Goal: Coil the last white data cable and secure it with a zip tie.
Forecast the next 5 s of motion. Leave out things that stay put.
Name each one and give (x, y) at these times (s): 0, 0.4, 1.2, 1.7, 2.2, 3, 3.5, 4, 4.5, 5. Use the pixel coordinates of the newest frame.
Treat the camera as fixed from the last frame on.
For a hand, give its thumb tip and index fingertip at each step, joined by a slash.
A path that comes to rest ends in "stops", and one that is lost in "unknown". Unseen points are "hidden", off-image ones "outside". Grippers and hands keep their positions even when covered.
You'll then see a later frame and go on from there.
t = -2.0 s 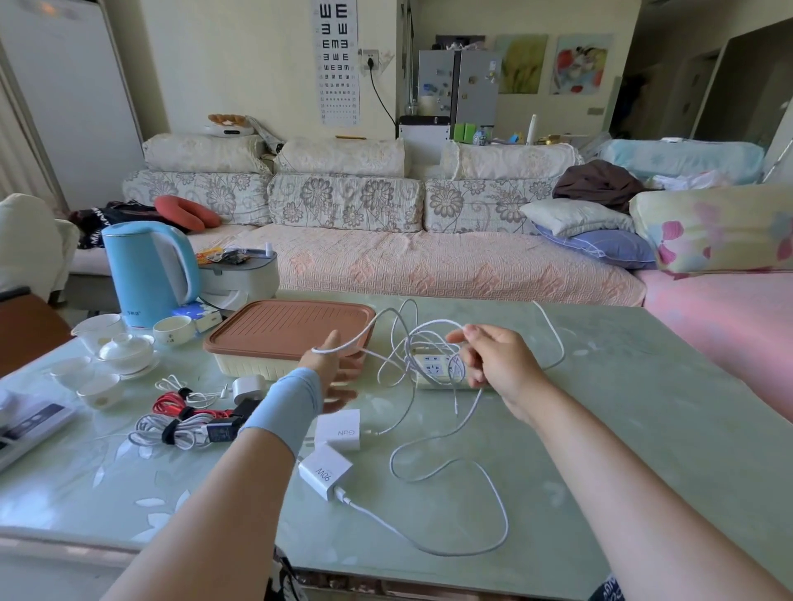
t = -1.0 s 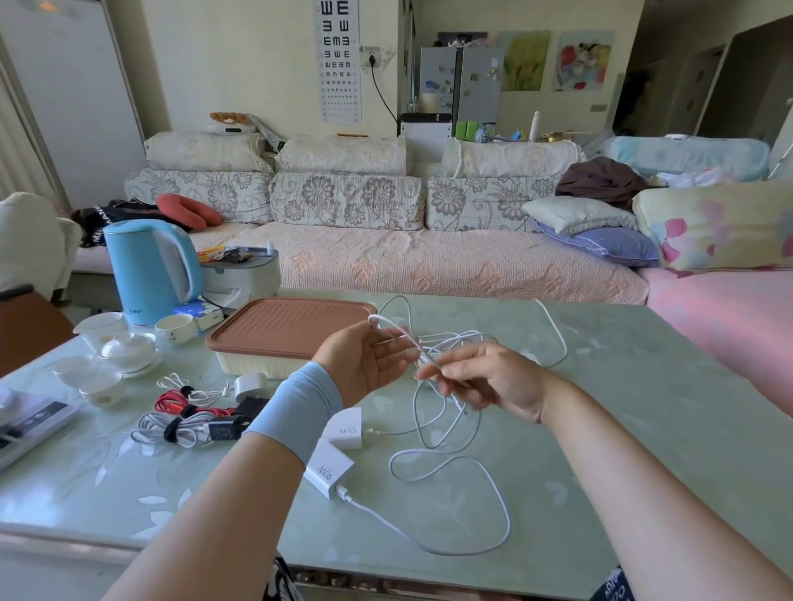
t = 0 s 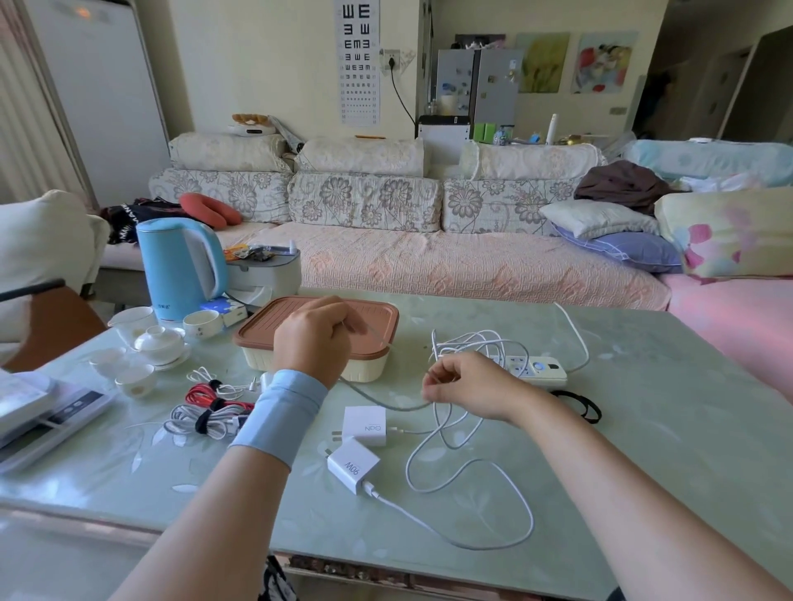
white data cable with 90W charger: (415, 452) (413, 445) (399, 458) (364, 456) (366, 466) (362, 463) (361, 465) (358, 468) stops
left hand: (331, 326)/(362, 334) (333, 328)/(347, 332) (380, 339)/(373, 357) (267, 327)/(265, 306) (373, 332)/(358, 348) (381, 338)/(403, 314) (311, 283)/(312, 311) (370, 326)/(386, 315) (366, 391)/(393, 410) (349, 421)/(344, 426)
right hand: (423, 397)/(427, 394) (431, 349)/(426, 352) (400, 353)/(411, 370) (398, 360)/(399, 371) (377, 359)/(380, 364) (393, 351)/(384, 326) (423, 389)/(423, 394) (403, 331)/(398, 351) (424, 403)/(436, 418) (437, 499)/(433, 504)

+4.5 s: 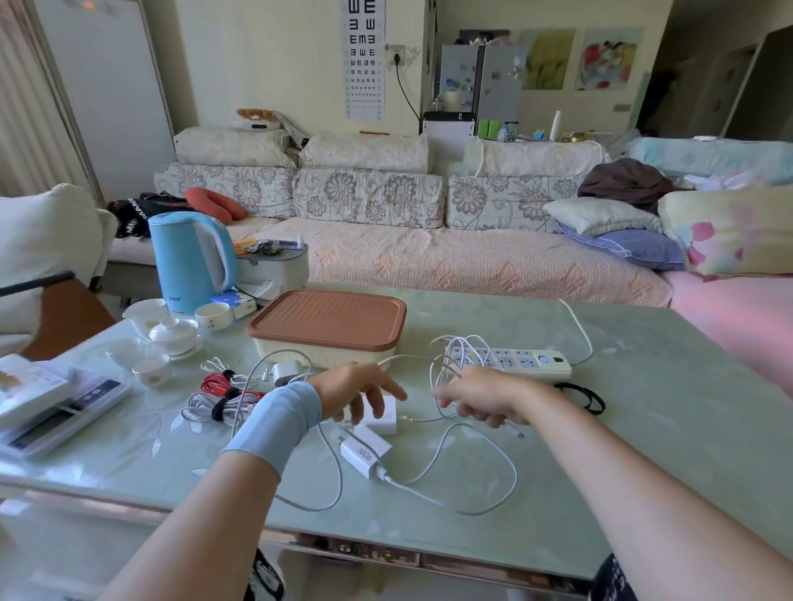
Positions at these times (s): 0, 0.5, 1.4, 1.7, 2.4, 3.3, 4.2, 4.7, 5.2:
white data cable with 90W charger: (374, 456) (370, 455) (372, 465) (398, 431) (400, 394) (407, 402) (456, 398) (490, 412) (475, 416)
left hand: (380, 379)/(406, 398) (362, 409)/(357, 414) (389, 472)/(368, 436) (413, 443)/(400, 414) (413, 384)/(413, 355) (403, 394)/(404, 398) (470, 391)/(448, 365) (473, 374)/(466, 375) (491, 359)/(466, 324)
right hand: (435, 393)/(446, 406) (448, 483)/(443, 488) (430, 412)/(438, 417) (432, 362)/(420, 382) (404, 363)/(415, 385) (414, 391)/(412, 367) (451, 367)/(463, 386) (494, 413)/(495, 433) (508, 431)/(497, 425)

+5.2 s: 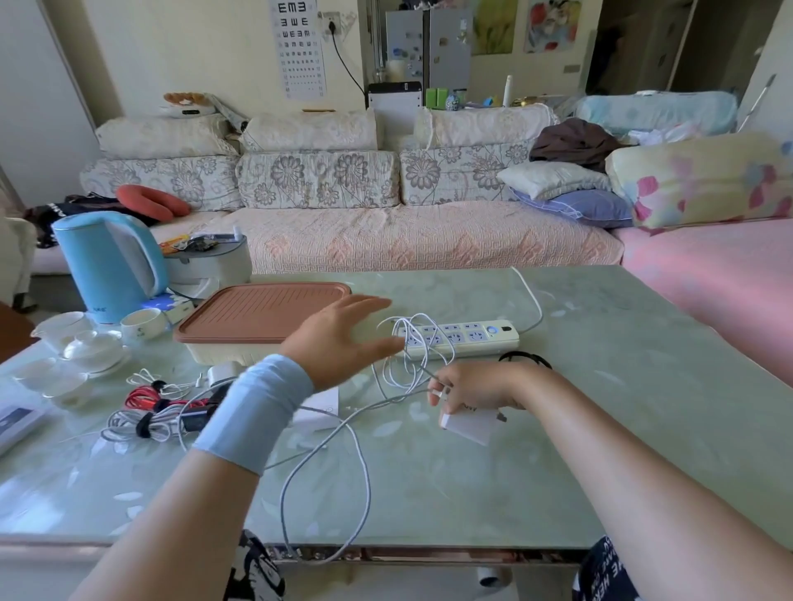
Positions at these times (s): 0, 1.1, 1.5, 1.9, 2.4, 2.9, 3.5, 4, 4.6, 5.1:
white data cable with 90W charger: (415, 399) (420, 385) (429, 365) (428, 366) (429, 358) (420, 348) (363, 338) (338, 355) (368, 337) (334, 356)
left hand: (411, 340)/(393, 304) (400, 386)/(394, 400) (369, 311)/(381, 327) (382, 279)/(400, 296) (391, 283)/(412, 306) (393, 357)/(392, 382) (295, 256)/(303, 259) (217, 261)/(235, 273) (345, 336)/(373, 363) (299, 270)/(295, 275)
right hand: (449, 410)/(437, 405) (452, 382)/(432, 389) (445, 358)/(437, 356) (381, 378)/(411, 383) (412, 356)/(403, 357) (410, 318)/(404, 318) (309, 376)/(312, 371) (321, 406)/(334, 410) (358, 302)/(348, 310) (301, 373)/(308, 382)

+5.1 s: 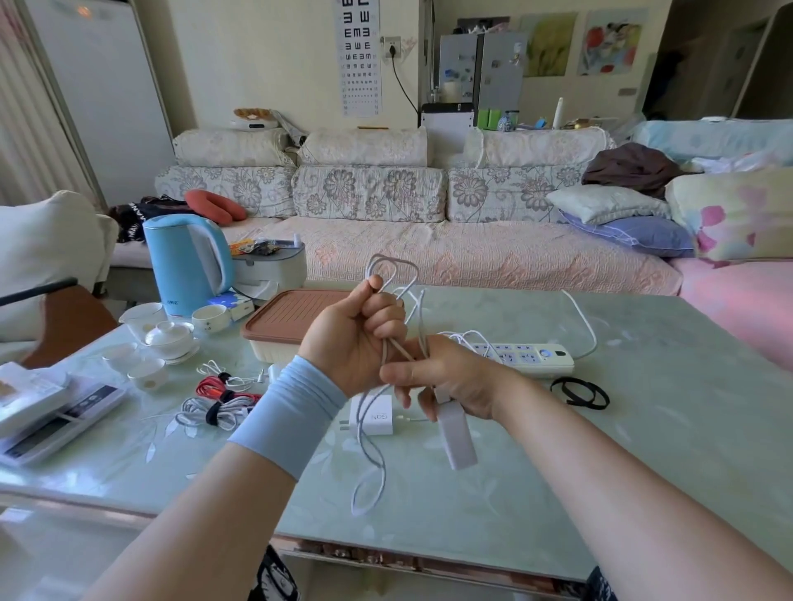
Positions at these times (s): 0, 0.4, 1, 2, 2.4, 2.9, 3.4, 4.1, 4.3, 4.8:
white data cable with 90W charger: (409, 366) (415, 398) (428, 384) (427, 417) (446, 418) (448, 421) (445, 390) (438, 387) (437, 390) (432, 356)
left hand: (380, 281)/(379, 285) (358, 277)/(360, 281) (297, 309)/(312, 304) (411, 348)/(414, 361) (412, 317)/(419, 386) (449, 372)/(441, 396) (425, 389)/(413, 386) (404, 349)/(387, 341) (411, 371)/(405, 312) (403, 337)/(402, 361)
right hand: (378, 378)/(383, 388) (382, 392)/(397, 413) (415, 406)/(403, 416) (434, 390)/(429, 419) (427, 394)/(418, 418) (421, 415)/(425, 429) (432, 393)/(433, 410) (422, 405)/(412, 427) (428, 406)/(407, 421) (476, 305)/(483, 328)

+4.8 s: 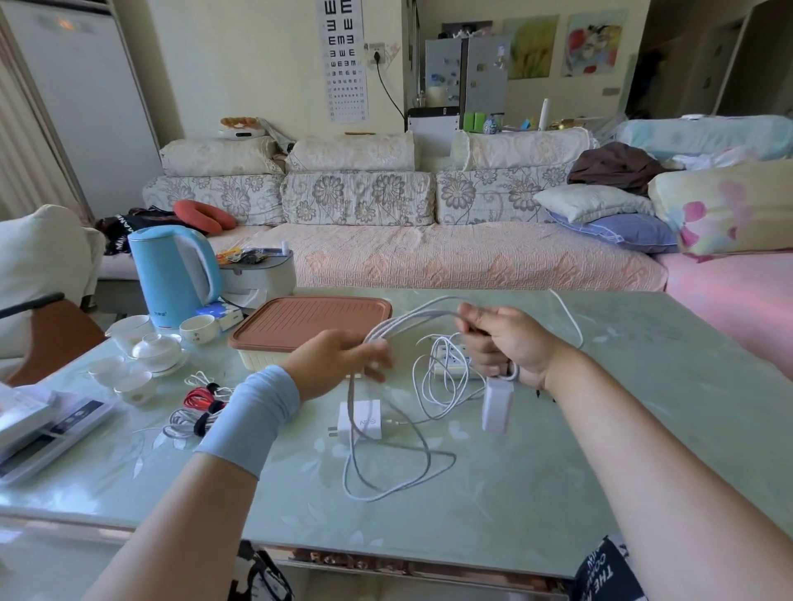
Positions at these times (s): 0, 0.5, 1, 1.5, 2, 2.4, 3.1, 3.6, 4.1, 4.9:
white data cable with 90W charger: (415, 359) (415, 395) (410, 396) (402, 391) (421, 395) (423, 392) (426, 385) (431, 368) (474, 361) (471, 369)
left hand: (386, 342)/(386, 365) (364, 304)/(380, 324) (359, 282)/(366, 323) (328, 278)/(346, 316) (369, 300)/(359, 330) (349, 300)/(350, 325) (418, 416)/(416, 405) (420, 338)/(399, 361) (475, 360)/(467, 366) (500, 357)/(497, 341)
right hand: (456, 308)/(464, 331) (410, 336)/(411, 393) (368, 419)/(370, 453) (369, 418)/(364, 432) (423, 441)/(407, 436) (430, 437)/(422, 421) (417, 389)/(424, 405) (428, 388)/(429, 386) (481, 348)/(479, 362) (470, 382)/(439, 354)

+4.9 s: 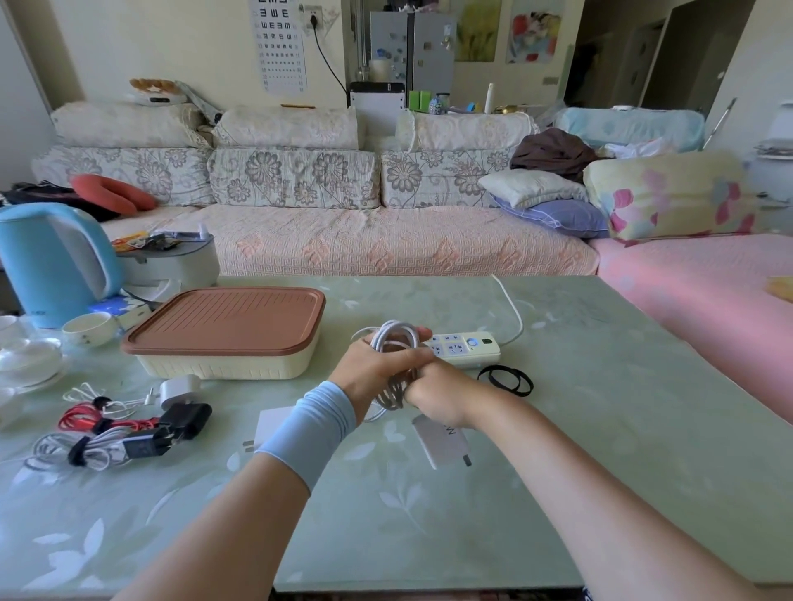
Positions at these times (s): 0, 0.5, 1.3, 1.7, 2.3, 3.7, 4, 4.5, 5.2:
white data cable with 90W charger: (403, 369) (382, 364) (421, 394) (431, 392) (441, 398) (445, 406) (458, 409) (427, 384) (419, 390)
black cable tie strap: (506, 379) (506, 379) (506, 379) (506, 379) (506, 379) (506, 379) (506, 379) (506, 379) (489, 374)
left hand: (432, 355)/(431, 337) (389, 323)/(382, 317) (451, 396)/(436, 324) (459, 402)/(460, 387) (478, 408)/(460, 397) (481, 408)/(459, 417) (490, 404)/(464, 394) (453, 387)/(443, 385) (438, 394)/(454, 390)
right hand: (402, 385)/(368, 353) (409, 388)/(405, 352) (426, 349)/(427, 365) (436, 343)/(455, 363) (444, 355)/(451, 359) (431, 338)/(444, 361) (454, 342)/(469, 360) (506, 338)/(498, 346) (495, 366)/(494, 373)

